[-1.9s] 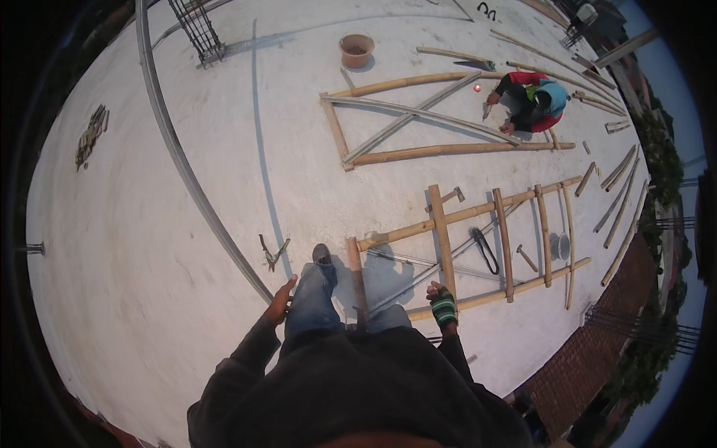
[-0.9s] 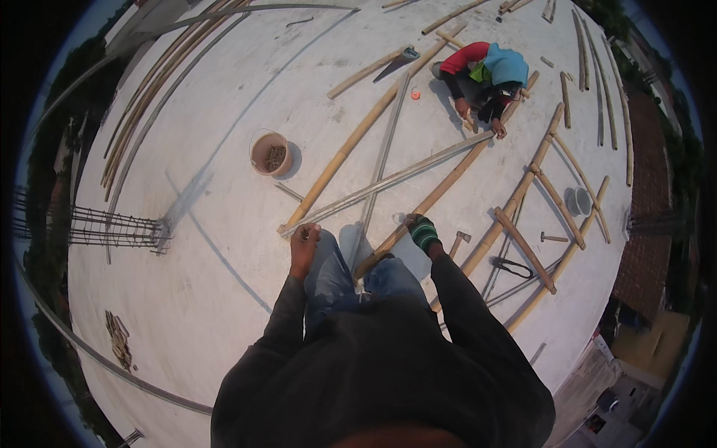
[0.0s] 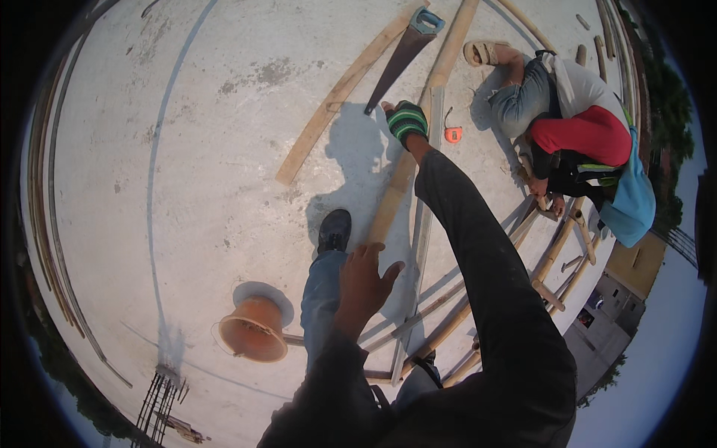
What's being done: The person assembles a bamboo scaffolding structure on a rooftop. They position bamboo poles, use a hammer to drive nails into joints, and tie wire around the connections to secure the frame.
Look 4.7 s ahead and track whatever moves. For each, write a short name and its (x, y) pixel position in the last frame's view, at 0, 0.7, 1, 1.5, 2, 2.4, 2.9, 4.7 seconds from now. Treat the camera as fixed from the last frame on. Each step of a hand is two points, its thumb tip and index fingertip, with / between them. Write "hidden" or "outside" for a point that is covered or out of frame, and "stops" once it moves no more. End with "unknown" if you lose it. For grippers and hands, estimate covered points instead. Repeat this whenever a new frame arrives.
hand saw with blue handle: (406, 52) (432, 82) (502, 345) (517, 397) (505, 432) (504, 434) (520, 425) (489, 384)
hatchet with wooden handle: (490, 316) (490, 316) (490, 316) (490, 316) (490, 316) (490, 316) (490, 316) (458, 317)
left hand: (397, 263)/(381, 246) (364, 227)/(336, 210) (445, 371)/(428, 350) (525, 440)/(528, 428) (480, 435)/(492, 428) (479, 430)/(479, 425) (521, 424)/(517, 421) (434, 335)/(442, 333)
right hand: (383, 103)/(396, 113) (440, 94)/(439, 107) (491, 363)/(477, 362) (505, 410)/(502, 408) (508, 439)/(508, 437) outside (495, 441)/(513, 431) (468, 396)/(466, 395)

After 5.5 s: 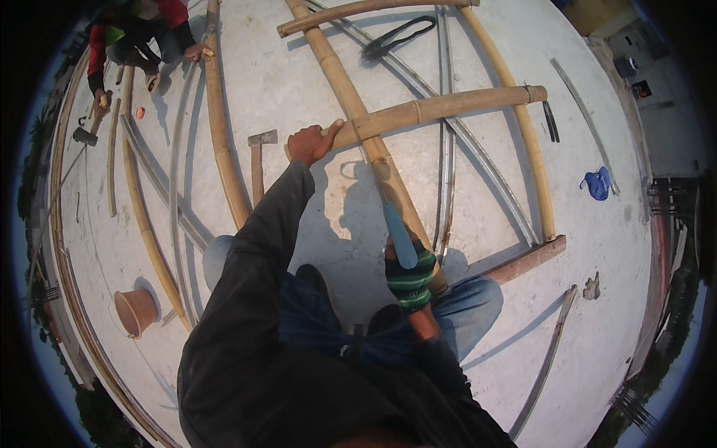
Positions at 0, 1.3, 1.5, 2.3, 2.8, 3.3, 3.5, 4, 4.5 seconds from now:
hand saw with blue handle: (384, 196) (371, 177) (369, 169) (369, 173) (366, 165) (359, 144) (371, 181) (371, 180) (371, 174)
left hand: (342, 123)/(319, 140) (346, 127)/(321, 147) (346, 126)/(320, 147) (327, 154)/(320, 139) (342, 138)/(322, 142) (342, 126)/(322, 143) (337, 123)/(323, 140) (324, 129)/(322, 139) (324, 132)/(320, 141)
right hand: (389, 241)/(396, 232) (378, 212)/(386, 199) (379, 215)/(384, 194) (375, 206)/(381, 189) (378, 208)/(384, 193) (371, 198)/(379, 181) (375, 214)/(382, 193) (376, 201)/(381, 194) (376, 207)/(382, 196)

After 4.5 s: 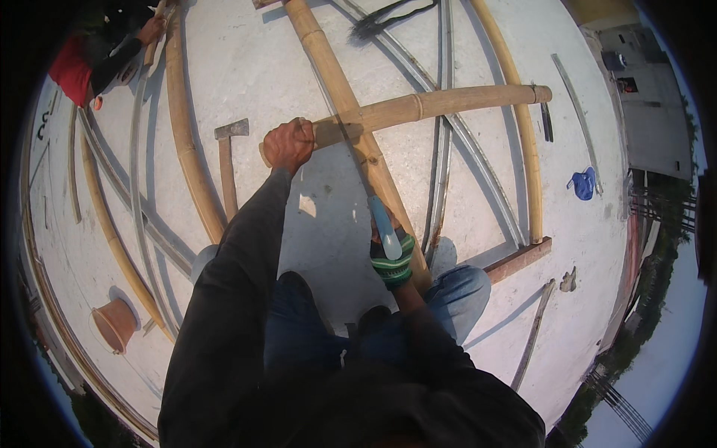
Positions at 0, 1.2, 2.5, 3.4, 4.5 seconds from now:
hand saw with blue handle: (363, 179) (365, 187) (344, 134) (344, 133) (376, 211)
right hand: (368, 218)/(375, 204) (376, 235)/(380, 218) (360, 198)/(366, 181) (361, 203)/(366, 176) (387, 263)/(390, 238)

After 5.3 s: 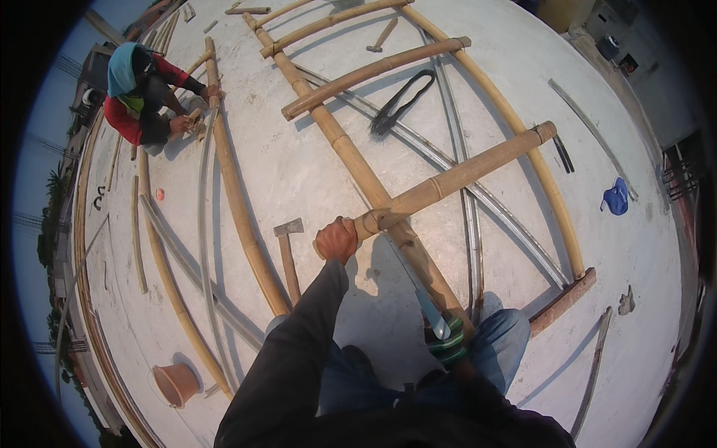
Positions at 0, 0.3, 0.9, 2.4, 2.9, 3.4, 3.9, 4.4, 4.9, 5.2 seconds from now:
hand saw with blue handle: (401, 260) (373, 216) (395, 252) (411, 280) (404, 267) (390, 239) (375, 223) (396, 251) (411, 261) (441, 229)
short bamboo offcut: hidden hidden hidden hidden hidden hidden hidden hidden (334, 236) (350, 276)
left hand: (347, 218)/(344, 228) (345, 217)/(340, 226) (344, 216)/(340, 225) (343, 217)/(340, 224) (358, 245)/(345, 224) (356, 242)/(344, 225) (359, 246)/(345, 228) (355, 241)/(346, 228) (350, 253)/(325, 240) (369, 276)/(356, 280)
right hand: (412, 296)/(415, 282) (398, 273)/(399, 256) (414, 301)/(413, 280) (422, 321)/(420, 302) (413, 300)/(415, 284) (403, 288)/(405, 270) (396, 274)/(399, 256) (412, 291)/(411, 283) (430, 300)/(437, 287) (454, 282)/(458, 277)

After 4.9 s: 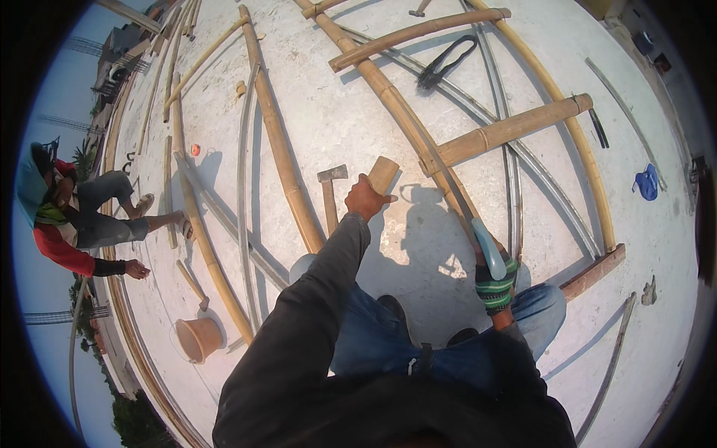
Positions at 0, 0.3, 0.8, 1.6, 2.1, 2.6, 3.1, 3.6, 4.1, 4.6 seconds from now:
hand saw with blue handle: (459, 202) (488, 171) (537, 185) (554, 206) (519, 205) stops
hatchet with wooden handle: (329, 198) (329, 198) (329, 198) (329, 198) (329, 198) (336, 196) (398, 178) (466, 184) (439, 194) (481, 250)
short bamboo offcut: (381, 179) (393, 222) (406, 209) (392, 199) (364, 185) (338, 200) (338, 200) (338, 200) (338, 200) (418, 186)
left hand: (394, 200)/(369, 187) (411, 226)/(396, 231) (415, 217)/(397, 208) (411, 205)/(382, 205) (386, 179)/(356, 169) (271, 210)/(268, 212) (272, 193)/(274, 196) (293, 181)/(293, 186) (314, 167)/(313, 172) (416, 223)/(433, 188)
right hand: (476, 244)/(483, 232) (500, 226)/(502, 225) (528, 230)/(519, 236) (554, 240)/(543, 254) (469, 241)/(481, 220) (327, 229)/(341, 224) (408, 228)/(418, 220) (447, 230)/(458, 222) (438, 241)/(453, 237) (461, 274)/(464, 283)

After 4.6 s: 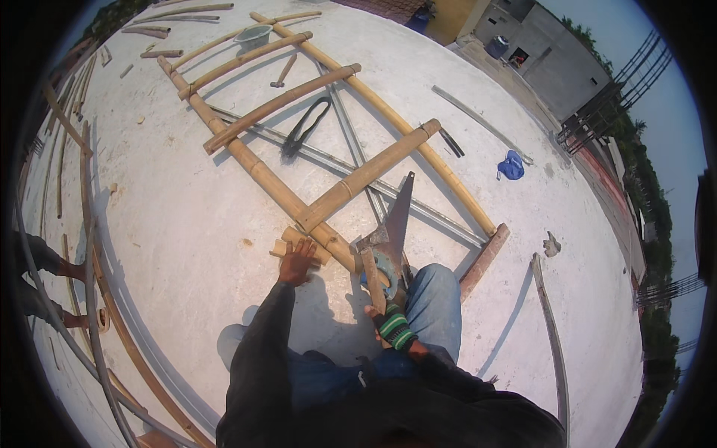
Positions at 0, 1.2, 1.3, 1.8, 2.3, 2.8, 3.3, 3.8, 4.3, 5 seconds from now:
hand saw with blue handle: (394, 230) (394, 230) (394, 230) (394, 230) (394, 230) (395, 235) (505, 151) (558, 137) (572, 134) (511, 138)
hatchet with wooden handle: (373, 280) (503, 294) (504, 302) (470, 340) (482, 337) (482, 337) (482, 337) (482, 337) (482, 337) hidden
short bamboo offcut: (300, 246) (309, 285) (316, 280) (464, 262) (521, 320) (521, 320) (521, 320) (521, 320) hidden hidden
left hand: (308, 281)/(314, 245) (335, 282)/(325, 277) (342, 275)/(332, 272) (506, 251)/(478, 243) (399, 212)/(380, 190) (450, 198)/(437, 174) (320, 327)/(304, 317) (359, 306)/(339, 309) (447, 220)/(429, 239) (425, 145)/(416, 129)
right hand: (364, 307)/(371, 314) (475, 306)/(474, 310) (476, 309)/(476, 314) (444, 358)/(454, 359) (412, 280)/(417, 265) (365, 276)/(368, 261) (504, 208)/(501, 200) (574, 180)/(569, 189) (583, 162)/(576, 168) (525, 166)/(524, 168)

